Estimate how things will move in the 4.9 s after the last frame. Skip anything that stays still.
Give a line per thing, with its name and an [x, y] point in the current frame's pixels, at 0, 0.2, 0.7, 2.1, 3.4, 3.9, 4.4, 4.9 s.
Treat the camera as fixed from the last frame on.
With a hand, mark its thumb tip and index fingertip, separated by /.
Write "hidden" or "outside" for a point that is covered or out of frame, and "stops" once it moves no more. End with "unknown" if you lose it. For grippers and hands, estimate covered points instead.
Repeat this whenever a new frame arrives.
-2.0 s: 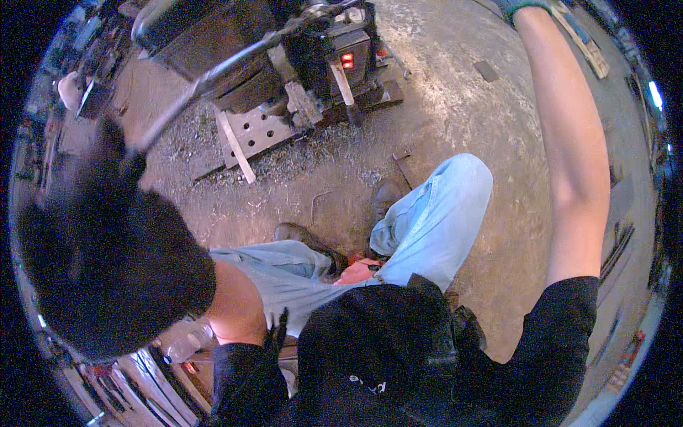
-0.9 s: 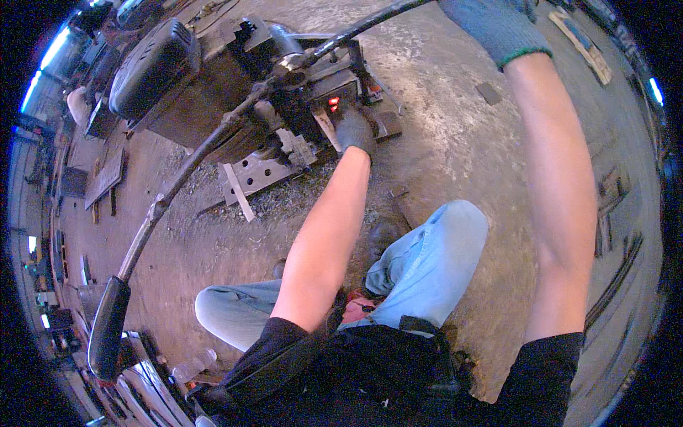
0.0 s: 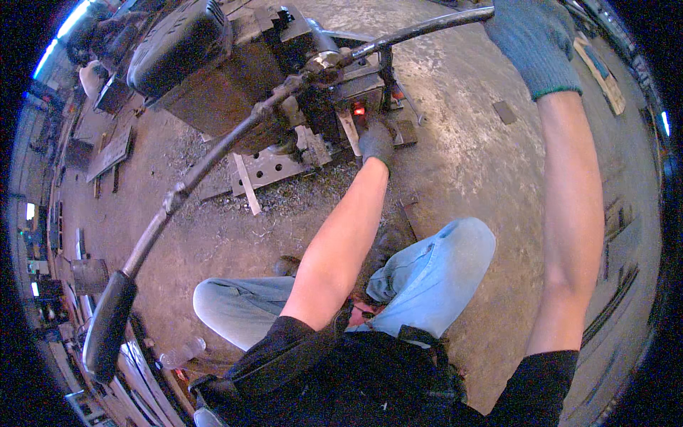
three-spoke metal drill feed handle: [323, 67] [345, 71] [328, 66] [340, 70] [212, 167] [273, 117] [320, 81] [307, 99]
plastic squirt bottle of milky coolant: hidden hidden hidden hidden [514, 239] [451, 195] [352, 251] [342, 243]
left hand: [388, 128]/[386, 127] [398, 129]/[393, 127] [377, 127]/[370, 121] [206, 207]/[222, 170] [148, 321]/[181, 282] [178, 286]/[183, 260] [193, 256]/[186, 246] [187, 252]/[182, 261]
right hand: [519, 20]/[516, 13] [527, 40]/[524, 34] [517, 25]/[514, 17] [497, 8]/outside [505, 233]/[513, 230] [480, 167]/[463, 149] [332, 226]/[333, 231] [331, 229]/[334, 224]

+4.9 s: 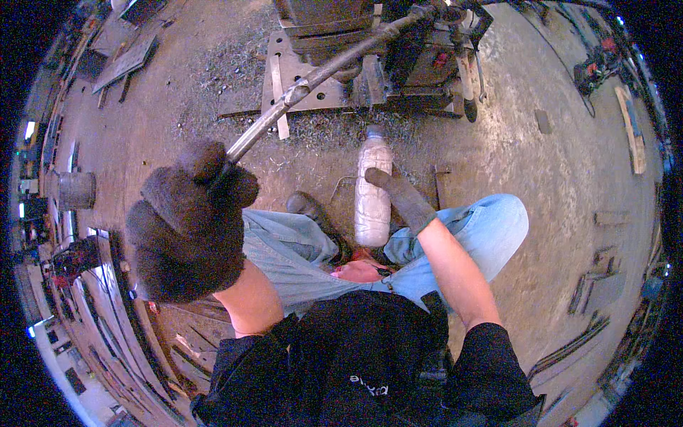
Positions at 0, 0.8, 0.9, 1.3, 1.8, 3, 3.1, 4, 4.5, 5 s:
three-spoke metal drill feed handle: [440, 11] [442, 13] [442, 12] [431, 13] [432, 7] [418, 15] [428, 13] [422, 3] [419, 3] [415, 4]
left hand: [206, 154]/[195, 168] [194, 166]/[186, 200] [192, 170]/[185, 202] [192, 159]/[186, 197] [200, 155]/[186, 194] [222, 156]/[190, 186] [231, 156]/[194, 173] [236, 153]/[204, 197] [254, 157]/[206, 191] [249, 156]/[209, 196]
right hand: [368, 171]/[365, 168] [360, 175]/[360, 170] [361, 172]/[359, 167] [361, 175]/[360, 176] [357, 173]/[361, 176] [353, 170]/[361, 172] [357, 168]/[363, 173] [360, 168]/[364, 177] [360, 167]/[374, 154] [360, 166]/[367, 168]

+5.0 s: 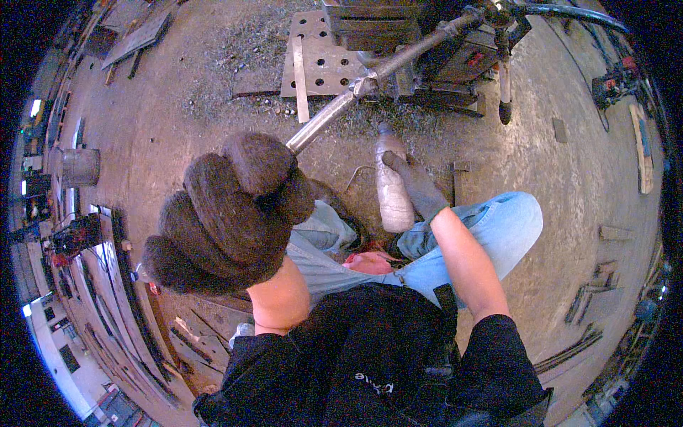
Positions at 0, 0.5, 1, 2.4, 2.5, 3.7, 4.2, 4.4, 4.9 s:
left hand: [297, 140]/[239, 181] [284, 138]/[238, 177] [247, 150]/[238, 166] [248, 145]/[245, 173] [248, 144]/[243, 172] [258, 147]/[245, 179] [271, 139]/[249, 181] [262, 140]/[242, 176] [246, 155]/[234, 171]

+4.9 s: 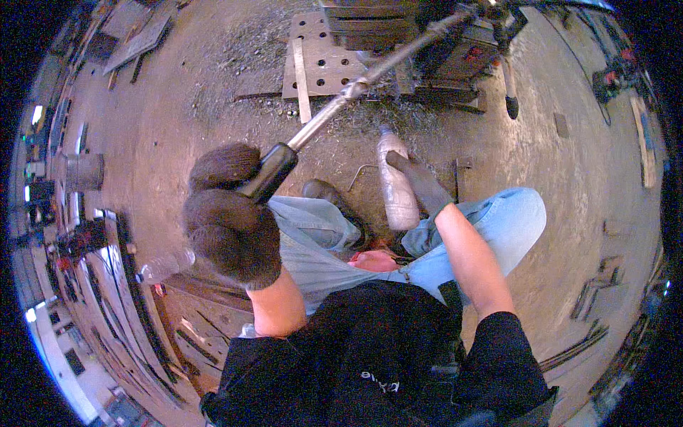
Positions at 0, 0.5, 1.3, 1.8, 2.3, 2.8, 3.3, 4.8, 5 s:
three-spoke metal drill feed handle: [486, 6] [465, 21] [468, 18] [478, 15] [480, 14] [477, 13] [483, 13] [464, 25] [466, 26]
left hand: [247, 153]/[236, 170] [212, 214]/[224, 221] [191, 229]/[212, 230] [191, 224]/[213, 228] [190, 222]/[213, 227] [189, 218]/[217, 232] [181, 220]/[228, 232] [304, 182]/[296, 119] [320, 184]/[311, 116]
right hand: [389, 156]/[391, 158] [384, 158]/[387, 165] [384, 160]/[388, 167] [382, 161]/[384, 171] [386, 156]/[390, 168] [380, 166]/[385, 171] [383, 162]/[391, 168] [383, 158]/[383, 167] [383, 158]/[385, 169]

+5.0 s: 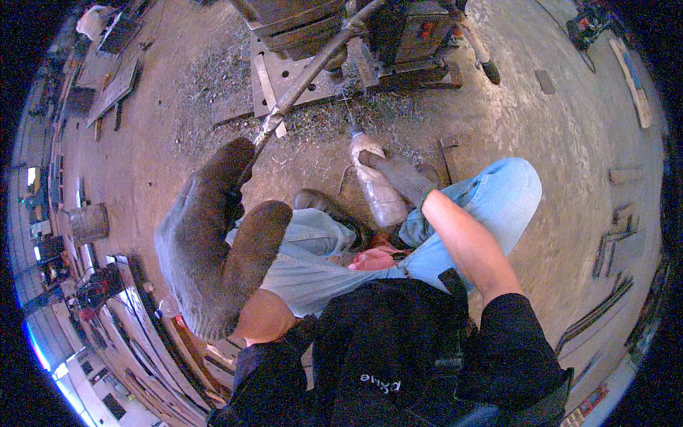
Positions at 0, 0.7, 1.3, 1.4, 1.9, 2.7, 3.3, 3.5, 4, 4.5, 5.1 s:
three-spoke metal drill feed handle: [379, 3] [377, 2] [380, 1] [381, 1] [382, 2] [301, 89] [345, 30] outside outside outside outside
plastic squirt bottle of milky coolant: [377, 178] [377, 177] [377, 179] [375, 179] [381, 177] [377, 173] [374, 174] [390, 166] [392, 179] [376, 177] [382, 176]
left hand: [264, 211]/[245, 147] [257, 205]/[229, 151] [256, 205]/[231, 150] [257, 205]/[233, 150] [259, 204]/[237, 153] [278, 185]/[246, 145] [283, 187]/[260, 147] [322, 186]/[278, 170] [316, 178]/[281, 152] [286, 195]/[259, 152] [301, 190]/[267, 159]
right hand: [361, 157]/[368, 166] [361, 158]/[371, 154] [359, 159]/[369, 164] [358, 162]/[369, 162] [362, 156]/[373, 162] [361, 154]/[372, 148] [364, 159]/[371, 152] [372, 156]/[378, 156] [376, 157]/[383, 162] [362, 165]/[371, 162] [364, 155]/[370, 160]

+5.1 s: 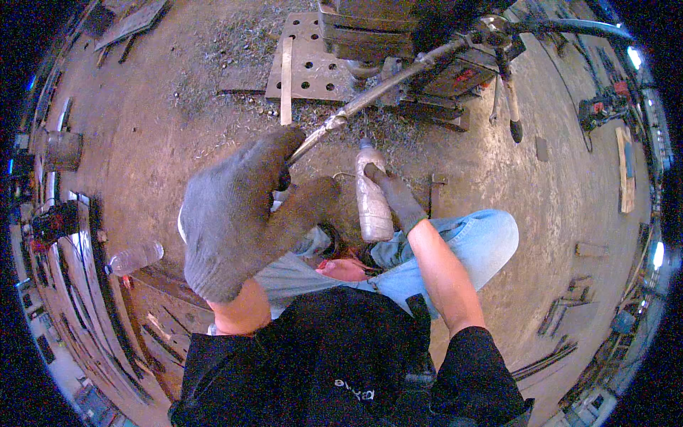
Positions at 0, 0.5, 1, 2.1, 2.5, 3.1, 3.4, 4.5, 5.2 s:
three-spoke metal drill feed handle: [492, 30] [497, 32] [494, 29] [496, 30] [496, 31] [493, 28] [494, 28] [494, 30] [480, 42]
left hand: [327, 189]/[297, 145] [316, 181]/[289, 150] [309, 183]/[290, 140] [318, 182]/[292, 146] [321, 181]/[295, 148] [320, 180]/[295, 152] [321, 180]/[295, 148] [315, 181]/[297, 148] [309, 171]/[303, 158]

